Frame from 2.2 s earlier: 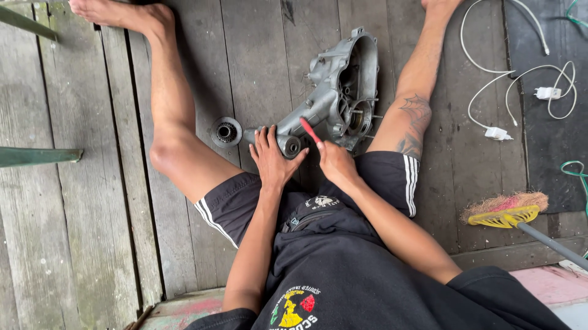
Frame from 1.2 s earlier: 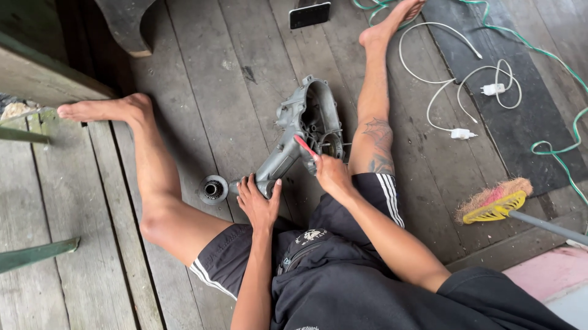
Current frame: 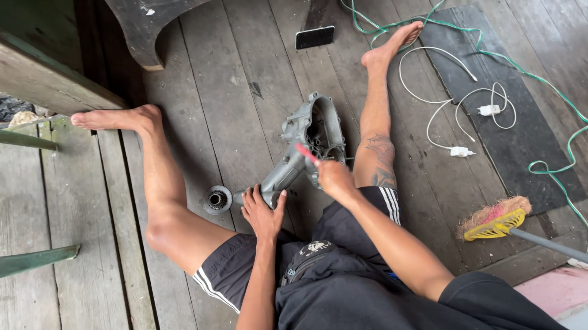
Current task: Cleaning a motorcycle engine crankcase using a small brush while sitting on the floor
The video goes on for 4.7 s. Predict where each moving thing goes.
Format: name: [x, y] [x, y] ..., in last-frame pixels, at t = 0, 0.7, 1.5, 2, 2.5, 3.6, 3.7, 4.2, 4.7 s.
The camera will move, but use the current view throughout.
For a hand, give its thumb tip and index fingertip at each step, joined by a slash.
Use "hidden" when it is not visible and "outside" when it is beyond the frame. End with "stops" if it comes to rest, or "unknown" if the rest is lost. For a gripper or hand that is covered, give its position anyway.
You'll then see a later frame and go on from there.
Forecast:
grey metal engine crankcase: [304, 147] [306, 149] [305, 149] [304, 147] [301, 149] [299, 152] [300, 153] [300, 155] [299, 158]
small red brush: [308, 154] [301, 164] [303, 165] [317, 154] [314, 150] [334, 171] [336, 169] [321, 172] [314, 172]
right hand: [320, 165]/[321, 173] [310, 172]/[315, 182] [315, 176]/[316, 182] [329, 162]/[332, 170] [329, 157]/[337, 164] [347, 173]/[357, 176] [349, 168]/[357, 168] [334, 173]/[332, 170] [335, 170]/[332, 172]

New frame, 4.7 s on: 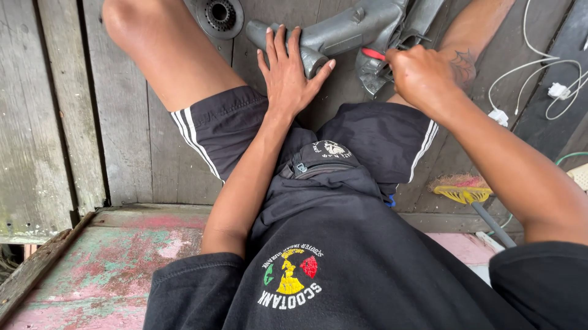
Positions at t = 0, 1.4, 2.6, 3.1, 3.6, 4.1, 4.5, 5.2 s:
grey metal engine crankcase: [379, 22] [394, 18] [381, 9] [371, 10] [375, 11] [390, 12] [400, 13] [386, 18]
small red brush: [377, 55] [403, 62] [397, 68] [396, 62] [396, 63] [390, 63] [388, 40] [340, 61]
left hand: [333, 62]/[298, 30] [332, 60]/[299, 29] [322, 62]/[280, 23] [308, 58]/[280, 22] [313, 63]/[286, 23] [335, 57]/[310, 23] [334, 41]/[306, 22] [321, 46]/[262, 42]
right hand: [408, 70]/[397, 69] [413, 75]/[409, 76] [402, 85]/[399, 81] [400, 75]/[391, 74] [402, 72]/[396, 67] [396, 74]/[391, 70] [387, 66]/[385, 58] [351, 81]/[347, 75]

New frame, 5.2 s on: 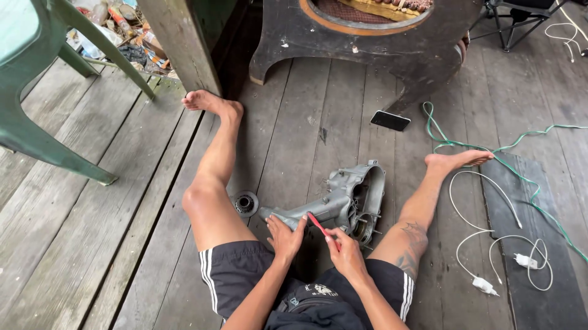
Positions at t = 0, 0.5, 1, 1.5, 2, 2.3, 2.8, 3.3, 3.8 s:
small red brush: [319, 225] [324, 224] [337, 219] [320, 230] [340, 216] [331, 215] [333, 210] [379, 211] [386, 212]
left hand: [305, 216]/[270, 217] [307, 233]/[278, 224] [305, 234]/[279, 227] [308, 235]/[281, 229] [314, 230]/[287, 231] [298, 217]/[297, 235] [289, 214]/[297, 231] [264, 218]/[286, 212] [275, 208]/[304, 206]
right hand: [328, 238]/[325, 235] [329, 233]/[328, 229] [343, 231]/[343, 225] [327, 240]/[327, 235] [349, 225]/[346, 222] [339, 225]/[336, 219] [340, 221]/[337, 218] [371, 221]/[366, 222] [376, 221]/[368, 219]

